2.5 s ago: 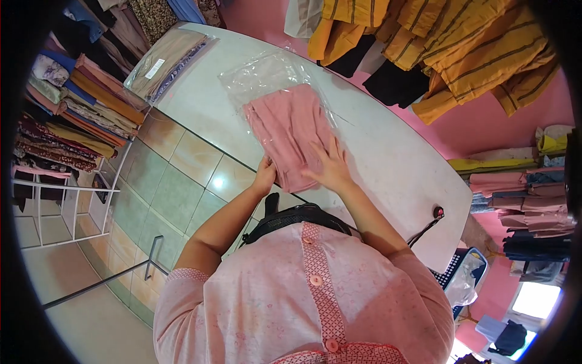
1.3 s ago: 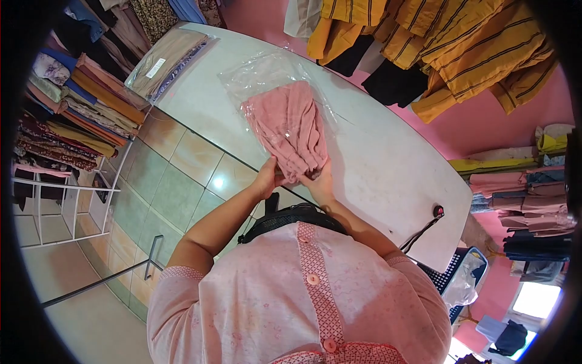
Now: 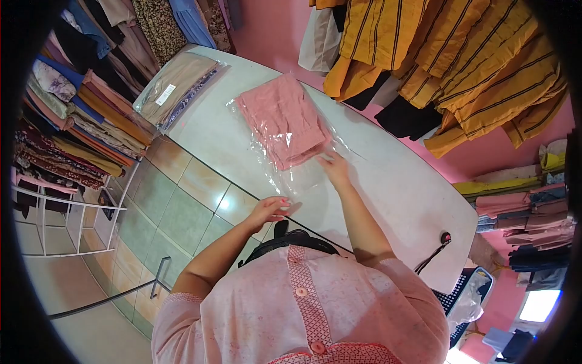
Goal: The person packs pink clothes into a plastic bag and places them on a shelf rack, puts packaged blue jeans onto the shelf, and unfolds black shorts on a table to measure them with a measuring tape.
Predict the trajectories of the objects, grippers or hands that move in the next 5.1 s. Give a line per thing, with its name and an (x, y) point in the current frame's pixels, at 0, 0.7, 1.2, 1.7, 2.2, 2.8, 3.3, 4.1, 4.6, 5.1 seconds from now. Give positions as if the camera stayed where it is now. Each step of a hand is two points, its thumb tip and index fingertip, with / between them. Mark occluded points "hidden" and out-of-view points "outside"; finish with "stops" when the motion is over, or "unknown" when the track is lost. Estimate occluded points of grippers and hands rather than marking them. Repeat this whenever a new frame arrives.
folded pink garment: (284, 121) (305, 146) (314, 160) (315, 161) (314, 158) (313, 154) (316, 160) (341, 174) stops
clear plastic bag: (287, 133) (306, 155) (315, 171) (313, 169) (315, 169) (314, 163) (320, 170) (351, 181) stops
left hand: (278, 196)/(287, 200) (265, 205)/(266, 204) (274, 208)/(290, 201) (264, 213)/(280, 206) (299, 182)/(307, 162) (305, 188)/(308, 166) (289, 195)/(290, 181) (300, 157)/(300, 143) (303, 165)/(302, 148) (327, 172)/(338, 148)
right hand: (316, 163)/(327, 149) (350, 208)/(351, 206) (342, 216)/(333, 208) (349, 219)/(341, 212) (324, 181)/(321, 162) (320, 185)/(318, 166) (359, 211)/(360, 212) (388, 203)/(393, 205) (381, 200)/(380, 202) (378, 183)/(394, 170)

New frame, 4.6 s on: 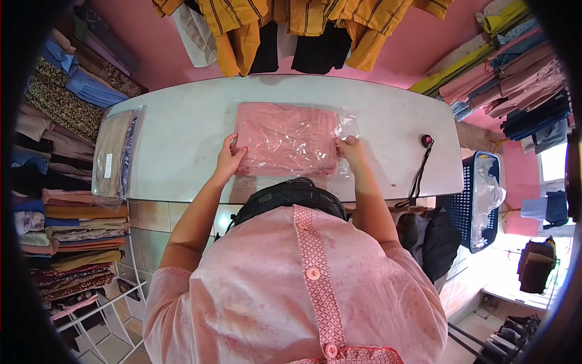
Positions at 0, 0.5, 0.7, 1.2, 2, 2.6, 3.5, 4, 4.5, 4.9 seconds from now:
folded pink garment: (286, 139) (286, 140) (288, 138) (288, 140) (289, 141) (280, 124) (280, 124) stops
clear plastic bag: (294, 140) (294, 140) (296, 138) (297, 138) (299, 142) (291, 129) (284, 131) (282, 128) stops
left hand: (245, 150)/(236, 136) (267, 144)/(263, 117) (278, 151)/(278, 122) unknown
right hand: (336, 139)/(337, 142) (320, 126)/(327, 105) (300, 147)/(302, 125) (304, 145)/(304, 126) (357, 156)/(363, 149) (334, 174)/(336, 170) (344, 156)/(329, 151) (338, 167)/(325, 152) (335, 171)/(328, 167) (330, 151)/(328, 153)

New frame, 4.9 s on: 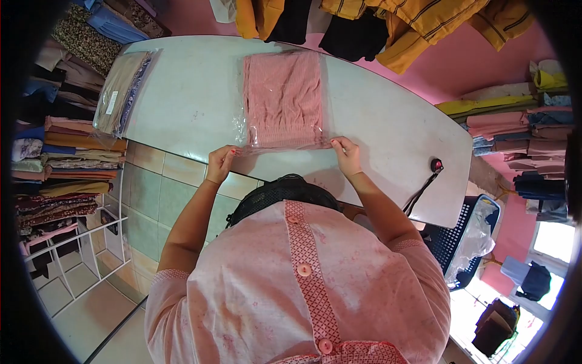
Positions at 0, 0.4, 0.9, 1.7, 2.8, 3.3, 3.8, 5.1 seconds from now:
left hand: (233, 149)/(239, 149) (239, 133)/(242, 144) (243, 133)/(245, 143) (269, 139)/(276, 116) (270, 140)/(277, 116) (271, 139)/(276, 117) (278, 136)/(273, 119) (273, 131)/(276, 128)
right hand: (332, 143)/(329, 144) (326, 133)/(326, 141) (302, 151)/(299, 134) (290, 154)/(286, 130) (288, 133)/(290, 110) (289, 131)/(290, 110) (284, 100)/(287, 83) (305, 161)/(300, 139)

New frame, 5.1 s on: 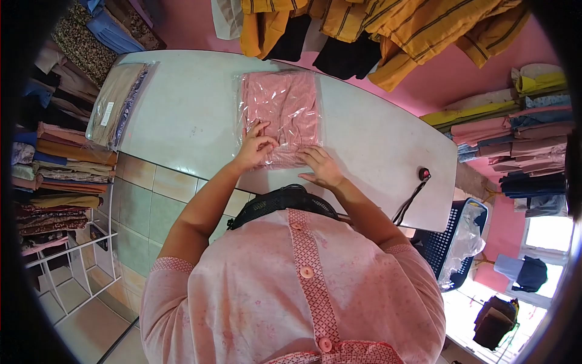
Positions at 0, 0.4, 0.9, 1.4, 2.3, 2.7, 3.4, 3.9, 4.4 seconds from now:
folded pink garment: (280, 119) (282, 118) (284, 120) (282, 117) (297, 138) (298, 138) (210, 121) (100, 112) (54, 158)
clear plastic bag: (280, 120) (280, 120) (283, 121) (279, 120) (297, 143) (298, 142) (213, 126) (102, 115) (56, 159)
left hand: (272, 147)/(275, 145) (275, 176)/(285, 158) (281, 172)/(284, 147) (280, 160)/(278, 140) (255, 144)/(261, 144) (262, 141)/(260, 145) (179, 140)/(188, 140) (85, 142)/(94, 136) (44, 172)/(49, 166)
right hand: (303, 175)/(299, 155) (305, 170)/(299, 153) (317, 155)/(320, 140) (339, 126)/(311, 138) (337, 148)/(345, 147) (338, 150)/(345, 151) (257, 111)/(260, 102) (127, 74)/(133, 70) (119, 161)/(111, 164)

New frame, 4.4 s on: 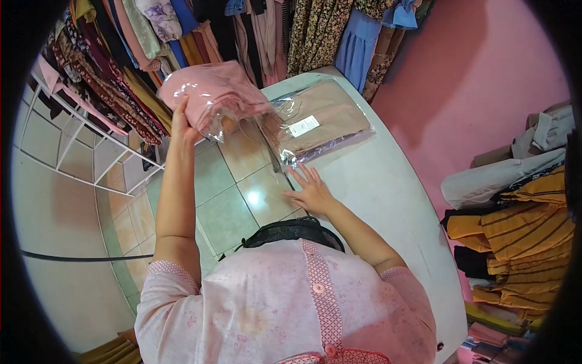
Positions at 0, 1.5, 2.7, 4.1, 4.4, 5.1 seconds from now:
folded pink garment: (214, 96) (299, 121) (311, 112) (310, 110) (310, 109) (205, 125)
clear plastic bag: (216, 101) (297, 126) (311, 116) (311, 115) (311, 114) (208, 129)
left hand: (187, 93)/(196, 91) (266, 125)/(267, 124) (265, 123)/(260, 123) (275, 111)/(279, 118) (275, 109)/(279, 115) (170, 144)/(178, 146)
right hand: (296, 200)/(286, 193) (315, 151)/(313, 149) (357, 122)/(367, 130) (356, 108)/(355, 112) (347, 108)/(350, 109) (237, 106)/(241, 103)

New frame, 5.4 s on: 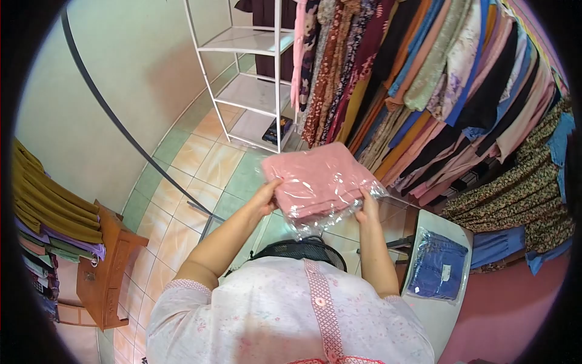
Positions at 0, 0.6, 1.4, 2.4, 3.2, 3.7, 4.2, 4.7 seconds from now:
folded pink garment: (319, 183) (248, 140) (232, 98) (232, 93) (235, 87) stops
clear plastic bag: (319, 188) (249, 144) (233, 100) (231, 94) (234, 88) stops
left hand: (281, 178)/(285, 180) (219, 149)/(224, 152) (215, 108)/(217, 111) (225, 95)/(220, 100) (211, 117)/(210, 120) (182, 152)/(184, 152) (220, 126)/(222, 126) (271, 154)/(270, 154)
right hand: (358, 188)/(362, 183) (278, 135)/(280, 135) (256, 95)/(257, 99) (255, 85)/(260, 86) (246, 114)/(246, 108) (279, 186)/(286, 190) (292, 183)/(300, 186) (306, 290)/(302, 291)

